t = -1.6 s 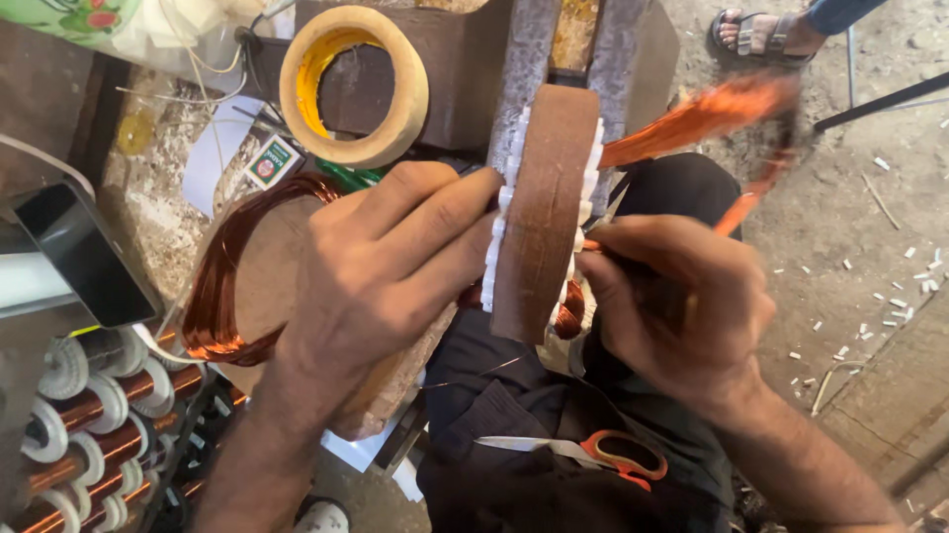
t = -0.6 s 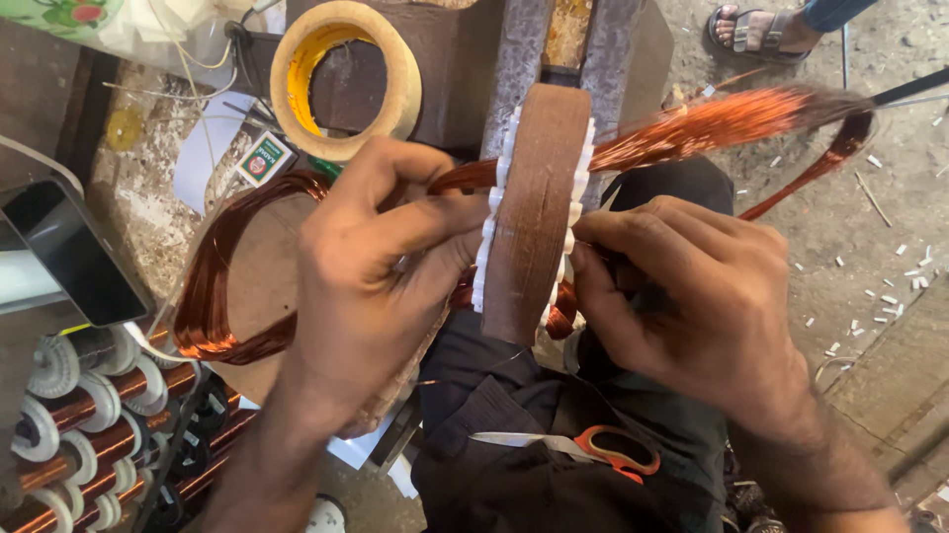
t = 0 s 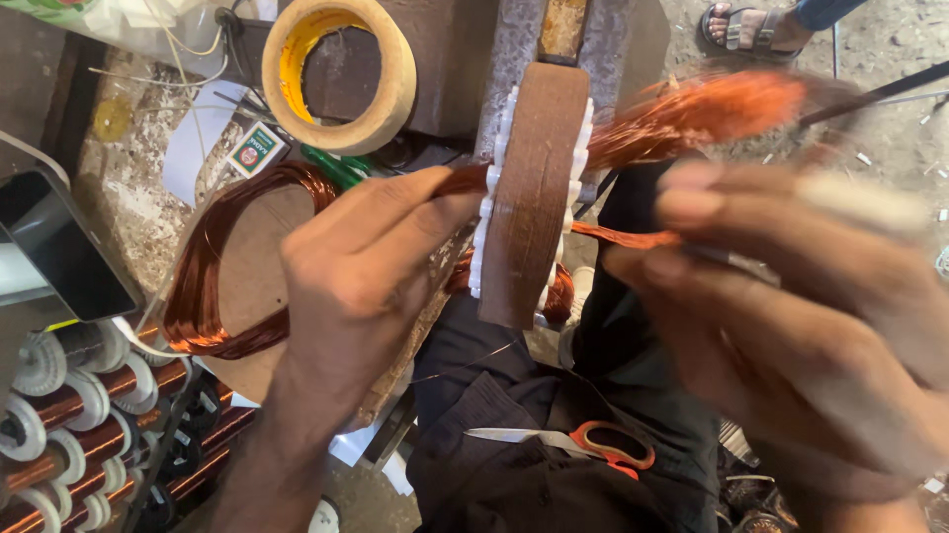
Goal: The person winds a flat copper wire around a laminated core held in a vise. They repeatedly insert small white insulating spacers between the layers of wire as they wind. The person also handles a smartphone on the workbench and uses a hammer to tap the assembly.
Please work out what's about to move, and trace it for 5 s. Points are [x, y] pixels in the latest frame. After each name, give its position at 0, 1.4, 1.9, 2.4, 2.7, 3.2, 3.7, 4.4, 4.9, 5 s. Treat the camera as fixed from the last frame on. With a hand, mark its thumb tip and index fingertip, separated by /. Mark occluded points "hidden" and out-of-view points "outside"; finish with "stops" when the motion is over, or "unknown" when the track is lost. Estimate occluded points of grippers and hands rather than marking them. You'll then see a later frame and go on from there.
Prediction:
copper wire winding bundle: [675, 126] [639, 214] [638, 207] [626, 267] [617, 274] [623, 276] [676, 208] [641, 213] [692, 237] [692, 237]
left hand: [457, 213]/[470, 190] [513, 207]/[524, 183] [503, 192]/[520, 181] [475, 182]/[512, 153] [456, 173]/[477, 142] [472, 171]/[476, 145] [467, 188]/[457, 147] [481, 211]/[410, 144] [427, 260]/[440, 244] [429, 343]/[432, 326]
right hand: [621, 242]/[652, 228] [633, 203]/[636, 176] [650, 195]/[630, 160] [625, 194]/[628, 165] [619, 191]/[622, 163] [665, 167]/[615, 167] [669, 333]/[686, 290] [696, 327]/[710, 310] [586, 354]/[588, 332] [538, 379]/[537, 358]

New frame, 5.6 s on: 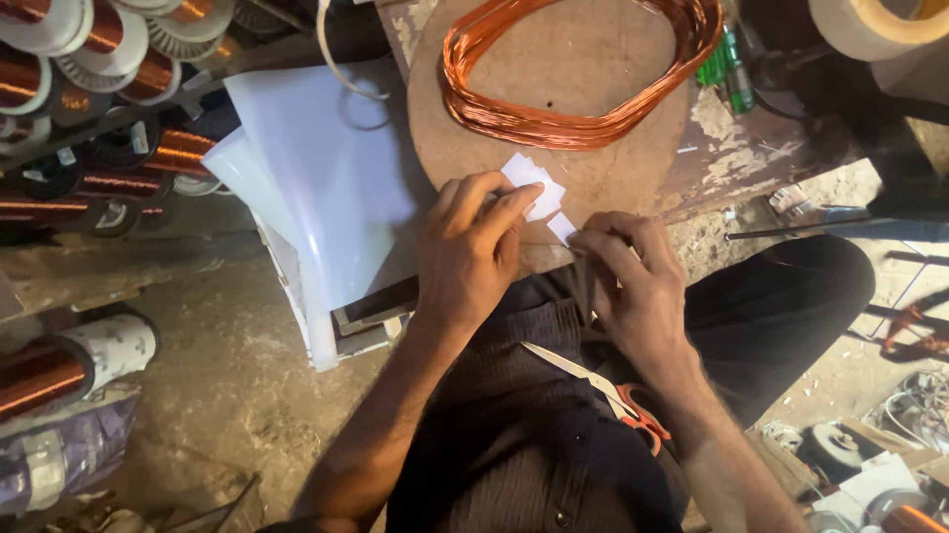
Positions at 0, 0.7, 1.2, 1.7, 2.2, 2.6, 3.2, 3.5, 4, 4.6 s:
small white insulating paper piece: [562, 228] [703, 279] [792, 319] [890, 338] outside hidden hidden hidden hidden hidden
left hand: [516, 213]/[537, 187] [671, 290]/[677, 238] [774, 308]/[804, 301] [870, 320]/[906, 320] outside outside/[948, 98] [847, 322]/[879, 290] [679, 446]/[706, 452] [491, 179]/[502, 191] [728, 275]/[740, 263]
right hand: [583, 259]/[576, 236] [722, 280]/[724, 264] [794, 339]/[809, 324] [890, 349]/[915, 336] outside outside [764, 277]/[775, 268] [524, 192]/[544, 137] [578, 206]/[573, 179] [745, 297]/[753, 280]

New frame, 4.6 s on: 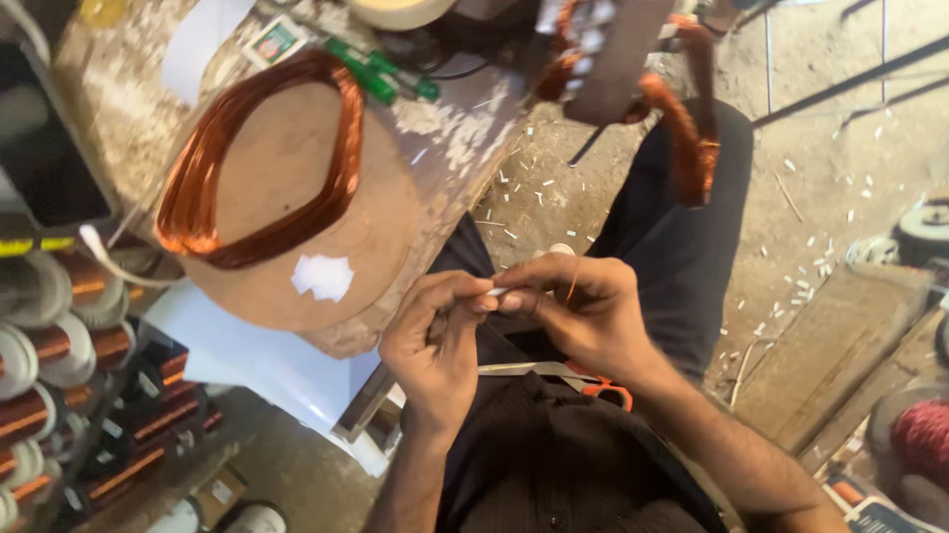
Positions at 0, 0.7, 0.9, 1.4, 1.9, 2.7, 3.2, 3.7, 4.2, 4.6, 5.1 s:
copper wire winding bundle: [685, 133] [685, 133] [685, 133] [685, 133] [685, 133] [685, 133] [685, 133] [685, 133] [685, 133] [685, 133] [653, 174]
small white insulating paper piece: [497, 292] [720, 222] [889, 181] [616, 97] [605, 104] hidden hidden hidden hidden hidden hidden
left hand: [482, 294]/[480, 280] [443, 233]/[433, 218] [507, 184]/[431, 105] [569, 136]/[495, 123] [568, 136]/[478, 85] [605, 190]/[621, 159] [588, 202]/[614, 175] [594, 217]/[617, 198] [603, 207]/[627, 163] [608, 190]/[613, 155] [735, 268]/[715, 217]
right hand: [513, 299]/[507, 282] [759, 240]/[756, 227] [872, 191]/[870, 169] [629, 109]/[643, 82] [616, 152]/[624, 107] [640, 137]/[647, 105] [659, 188]/[670, 147] [647, 215]/[658, 177] [667, 202]/[674, 180] [756, 180]/[774, 135] [713, 234]/[732, 218]

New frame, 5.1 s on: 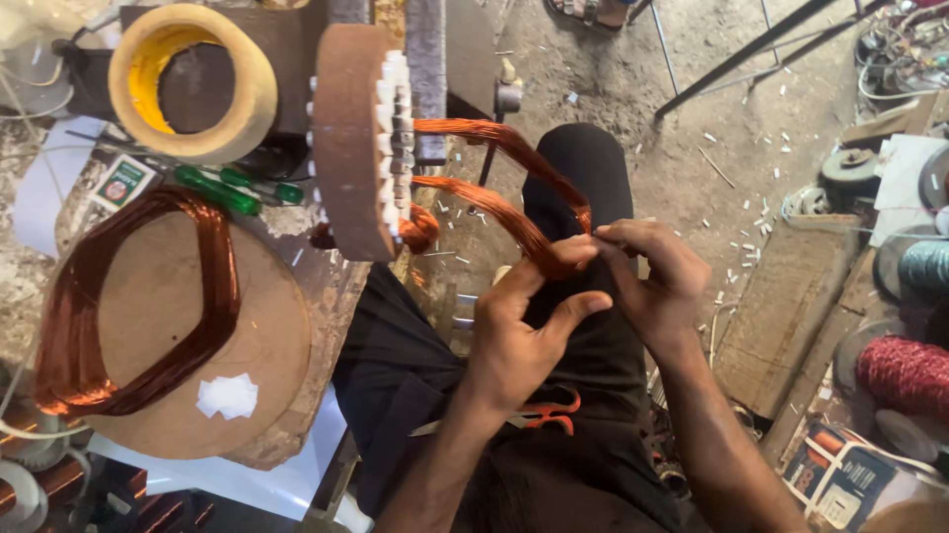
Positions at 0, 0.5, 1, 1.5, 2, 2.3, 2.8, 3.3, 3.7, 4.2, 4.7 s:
copper wire winding bundle: [519, 215] [516, 236] [504, 211] [505, 198] [497, 219] [476, 178] [477, 101] [413, 117] [423, 129] [441, 123] [436, 132]
left hand: [604, 302]/[576, 253] [586, 287]/[593, 279] [481, 289]/[462, 273] [396, 269]/[385, 255] [424, 196]/[287, 225] [421, 196]/[311, 219] [317, 202]/[348, 187] [287, 176]/[269, 155] [316, 204]/[324, 171] [330, 219]/[331, 188] [307, 180]/[326, 169]
right hand: [605, 245]/[614, 231] [629, 256]/[626, 257] [701, 187]/[733, 164] [497, 287]/[526, 233] [643, 277]/[613, 278] [635, 221]/[593, 101] [483, 244]/[406, 183] [445, 189]/[435, 163] [447, 223]/[440, 197] [475, 207]/[470, 187] [430, 130]/[430, 80]

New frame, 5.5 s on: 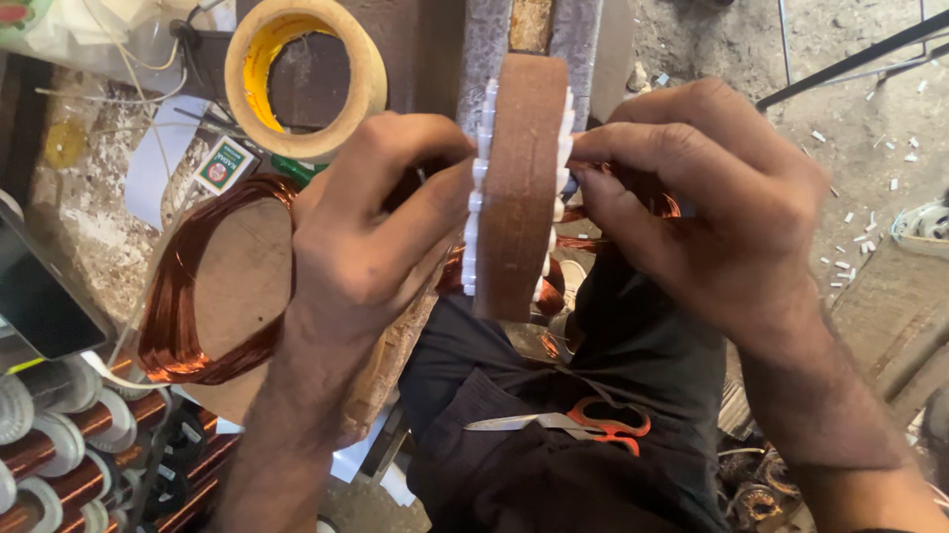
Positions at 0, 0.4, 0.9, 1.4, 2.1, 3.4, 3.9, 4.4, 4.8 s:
copper wire winding bundle: [601, 207] [591, 240] [593, 240] [565, 200] [631, 204] [571, 143] [457, 146] [422, 188] [447, 179]
left hand: [476, 185]/[475, 161] [452, 165]/[450, 119] [427, 166]/[472, 124] [426, 187]/[429, 144] [458, 216]/[472, 235] [460, 235]/[455, 202] [458, 219]/[438, 195] [435, 237]/[443, 228] [223, 378]/[198, 371]
right hand: [579, 158]/[586, 134] [587, 162]/[591, 146] [579, 135]/[597, 117] [603, 325]/[627, 302] [609, 257]/[622, 142] [544, 236]/[557, 204] [537, 232]/[550, 207] [560, 218]/[555, 223] [420, 365]/[403, 350]

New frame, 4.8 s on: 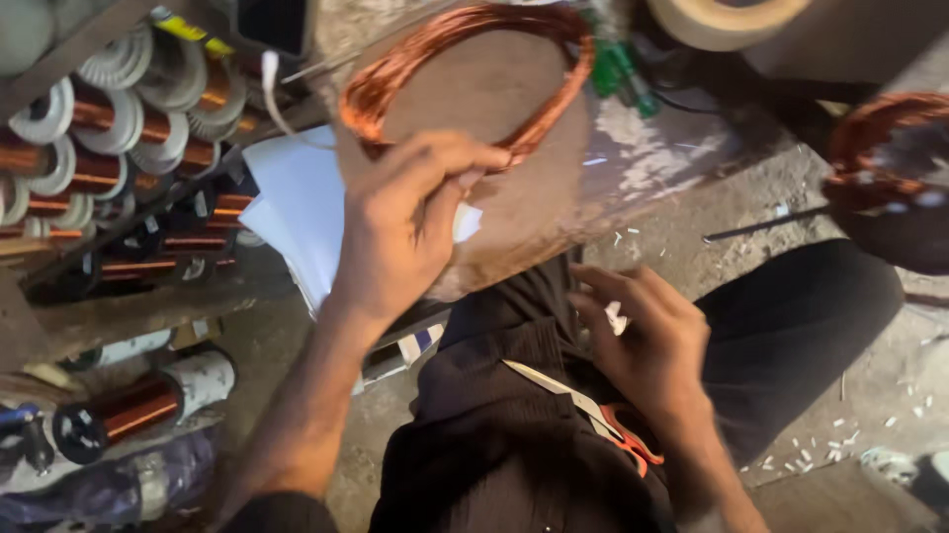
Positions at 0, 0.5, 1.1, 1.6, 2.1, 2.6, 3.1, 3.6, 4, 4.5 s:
small white insulating paper piece: hidden [471, 267] [555, 303] [615, 343] [605, 346] [611, 326] [575, 293] [915, 355] [860, 292] [833, 264]
left hand: [477, 177]/[501, 151] [379, 260]/[379, 241] [550, 323]/[544, 280] [603, 325]/[609, 321] [570, 329]/[581, 319] [569, 320]/[577, 298] [528, 248]/[531, 237] [793, 192]/[791, 88] [801, 204]/[801, 144] [811, 185]/[820, 148]
right hand: [582, 294]/[589, 271] [488, 299]/[459, 278] [583, 298]/[585, 283] [629, 346]/[625, 335] [643, 377]/[651, 372] [664, 374]/[674, 363] [677, 369]/[698, 351] [899, 382]/[947, 372] [855, 327]/[898, 309] [815, 310]/[860, 269]

